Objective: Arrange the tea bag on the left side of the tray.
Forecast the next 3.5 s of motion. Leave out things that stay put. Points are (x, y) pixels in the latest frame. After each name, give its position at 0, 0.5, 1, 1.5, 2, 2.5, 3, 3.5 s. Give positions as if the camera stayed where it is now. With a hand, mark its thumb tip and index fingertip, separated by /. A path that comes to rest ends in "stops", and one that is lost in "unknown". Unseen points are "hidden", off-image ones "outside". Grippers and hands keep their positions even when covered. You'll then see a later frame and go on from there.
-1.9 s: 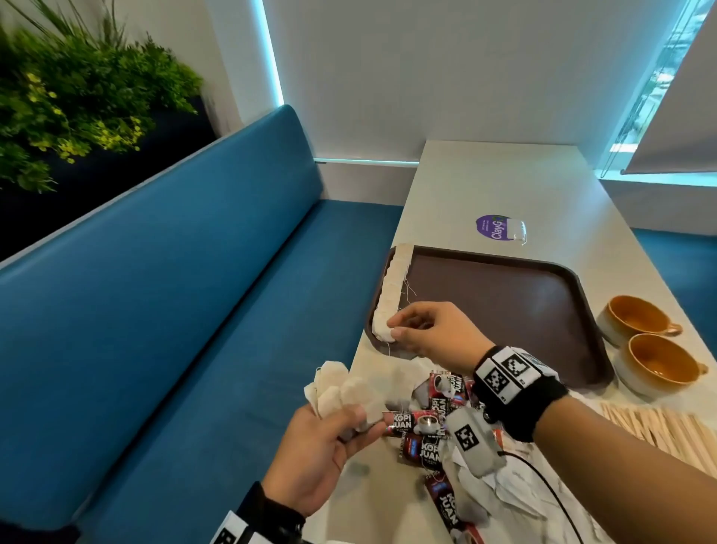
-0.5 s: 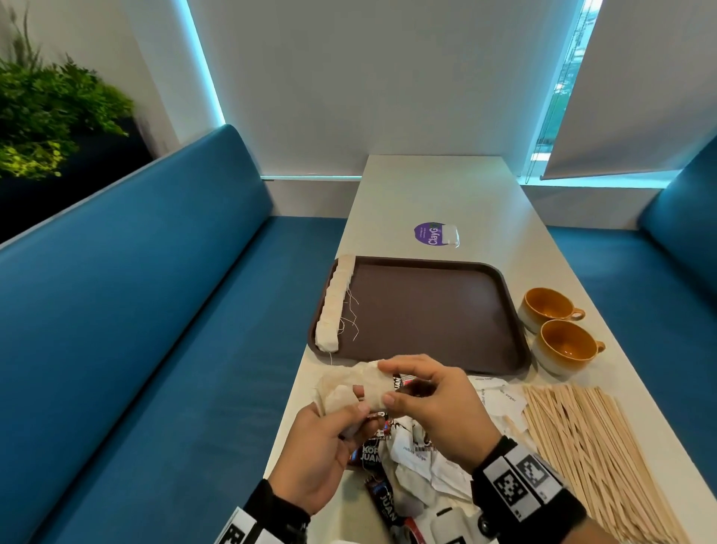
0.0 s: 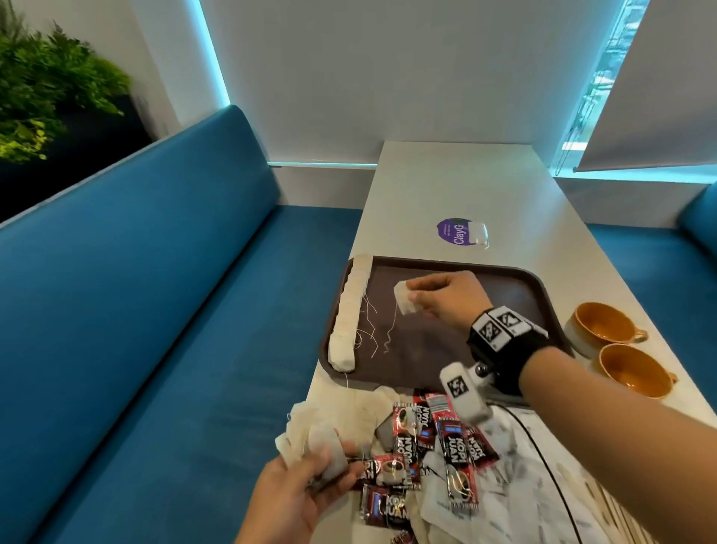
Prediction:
bunch of white tea bags: (310, 443) hidden hidden hidden (332, 467) (347, 510) (356, 521) (346, 511)
white tea bag: (404, 297) (395, 284) (387, 273) (380, 264) stops
white tea bag: hidden hidden hidden hidden (372, 476) (437, 480) (424, 516) (416, 519)

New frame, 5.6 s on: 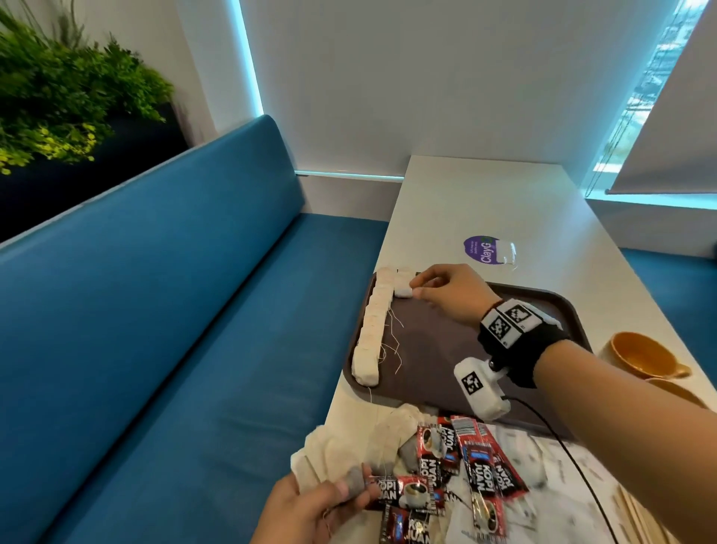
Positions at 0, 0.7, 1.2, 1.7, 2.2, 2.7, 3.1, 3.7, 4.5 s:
bunch of white tea bags: (327, 462) (377, 510) (377, 517) (390, 528) (378, 522) (346, 476) (330, 473) (323, 470) (356, 507)
white tea bag: hidden (415, 499) (450, 499) (445, 512) (434, 495) (418, 402) (419, 288) (401, 295) (402, 297)
left hand: (367, 506)/(360, 481) outside/(423, 506) outside/(423, 509) outside/(449, 530) outside/(437, 524) (371, 490)/(384, 470) (362, 489)/(364, 469) (348, 461)/(350, 473) (387, 532)/(395, 512)
right hand: (414, 291)/(412, 288) (423, 493)/(429, 496) (462, 482)/(462, 483) (461, 483)/(451, 484) (463, 478)/(470, 479) (431, 424)/(430, 415) (424, 301)/(424, 294) (407, 297)/(406, 292) (418, 492)/(419, 468)

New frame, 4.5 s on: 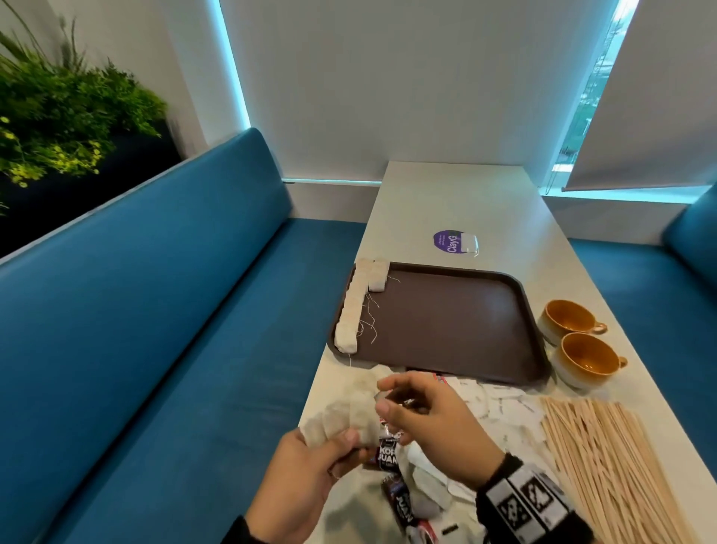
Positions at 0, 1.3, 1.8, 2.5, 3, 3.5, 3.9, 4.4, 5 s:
bunch of white tea bags: (334, 423) (350, 437) (324, 422) (322, 413) (316, 409) hidden hidden hidden hidden
white tea bag: (363, 413) (387, 420) (397, 341) (374, 293) stops
white tea bag: hidden hidden hidden (336, 409) (333, 404) (345, 404) (372, 425) (378, 426) (393, 390)
white tea bag: hidden hidden hidden (306, 421) (299, 414) (301, 414) (320, 437) (328, 440) (328, 433)
left hand: (357, 437)/(363, 426) (385, 454)/(386, 432) (341, 437)/(349, 428) (338, 424)/(336, 417) (331, 421)/(336, 414) (346, 424)/(340, 408) (373, 455)/(363, 438) (374, 447)/(372, 443) (333, 454)/(341, 451)
right hand: (378, 406)/(379, 391) (396, 448)/(395, 428) (400, 358)/(401, 340) (373, 299)/(374, 291) (380, 284)/(379, 282) (350, 382)/(351, 377) (373, 410)/(374, 416) (387, 443)/(396, 433) (406, 406)/(404, 391)

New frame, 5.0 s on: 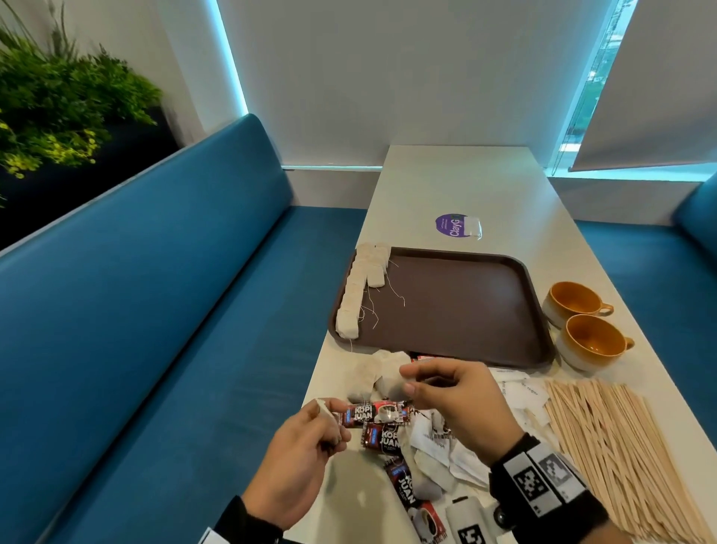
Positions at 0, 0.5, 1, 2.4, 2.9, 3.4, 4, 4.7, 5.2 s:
white tea bag: (393, 374) (413, 246) (373, 285) stops
white tea bag: (328, 417) (324, 400) (332, 407) (377, 348) (403, 281) (370, 294) stops
bunch of white tea bags: hidden hidden hidden hidden (369, 373) (364, 372) (326, 363) (311, 397) (339, 420)
white tea bag: hidden hidden hidden hidden hidden hidden (375, 355) (384, 362) (377, 392)
left hand: (334, 438)/(342, 435) (332, 414)/(330, 406) (333, 417)/(333, 407) (369, 353)/(357, 347) (361, 376)/(359, 365) (366, 364)/(362, 366) (325, 354)/(329, 357) (328, 396)/(338, 392) (342, 379)/(371, 401)
right hand: (406, 390)/(404, 375) (415, 254)/(420, 242) (375, 286)/(377, 277) (373, 333)/(373, 331) (406, 281)/(402, 270) (372, 285)/(370, 285) (372, 294)/(373, 294) (379, 359)/(384, 353) (378, 392)/(374, 387)

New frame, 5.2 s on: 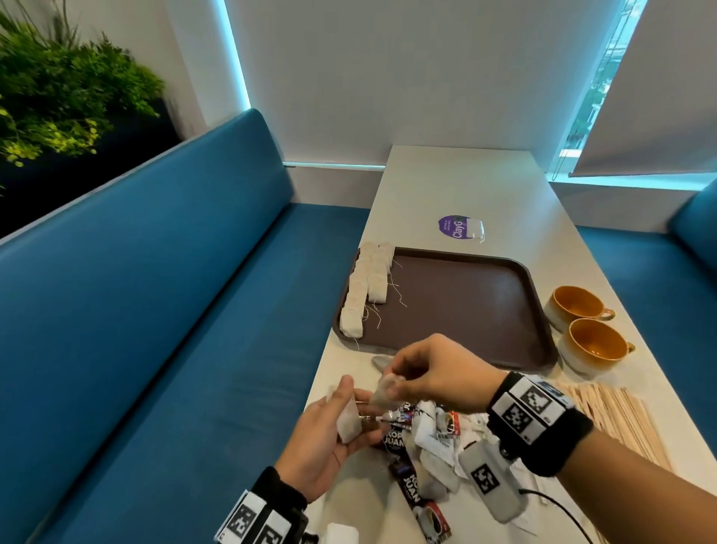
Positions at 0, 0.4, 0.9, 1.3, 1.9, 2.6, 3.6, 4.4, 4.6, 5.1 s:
bunch of white tea bags: (347, 418) (377, 445) (390, 445) (399, 445) (359, 445) (349, 432) (351, 439) (367, 456) (371, 460) (340, 427)
white tea bag: (388, 391) (380, 443) hidden hidden hidden hidden hidden hidden hidden hidden
white tea bag: hidden hidden hidden (450, 470) (445, 440) (398, 432) (389, 442) hidden hidden hidden
left hand: (351, 378)/(378, 400) (407, 464)/(413, 446) (401, 459)/(398, 468) (420, 468)/(410, 477) (367, 465)/(372, 465) (374, 422)/(368, 434) (390, 437)/(377, 434) (345, 395)/(388, 420) (360, 405)/(401, 418) (373, 422)/(375, 406)
right hand: (387, 391)/(384, 386) (399, 434)/(409, 423) (424, 498)/(445, 473) (455, 481)/(444, 476) (455, 448)/(444, 436) (409, 429)/(409, 424) (387, 428)/(379, 416) (374, 458)/(378, 448) (372, 453)/(376, 444) (379, 381)/(386, 382)

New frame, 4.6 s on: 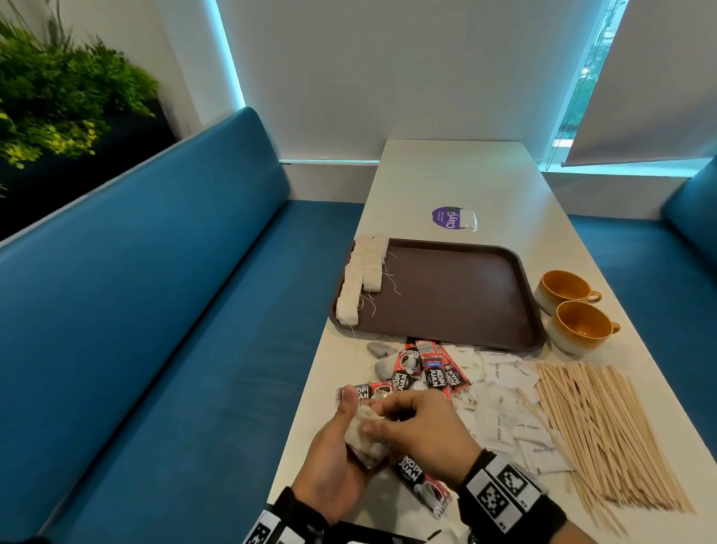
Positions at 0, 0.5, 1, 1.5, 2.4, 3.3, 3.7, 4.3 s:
bunch of white tea bags: (364, 435) (335, 406) (345, 343) (354, 360) (354, 357) (285, 353) (297, 376) (302, 371)
white tea bag: (385, 366) (388, 368) (390, 370) (391, 369) (413, 333) (369, 301) (371, 291) (368, 287)
white tea bag: hidden hidden hidden hidden hidden (315, 347) (327, 371) (332, 359)
left hand: (353, 384)/(394, 397) (367, 400)/(369, 386) (368, 351)/(367, 351) (362, 369)/(369, 371) (359, 373)/(358, 362) (310, 336)/(314, 359) (323, 359)/(324, 366) (330, 371)/(330, 360)
right hand: (365, 428)/(369, 420) (372, 362)/(379, 363) (399, 365)/(391, 356) (396, 364)/(397, 360) (412, 336)/(417, 325) (371, 286)/(374, 291) (370, 280)/(376, 275) (381, 278)/(384, 271)

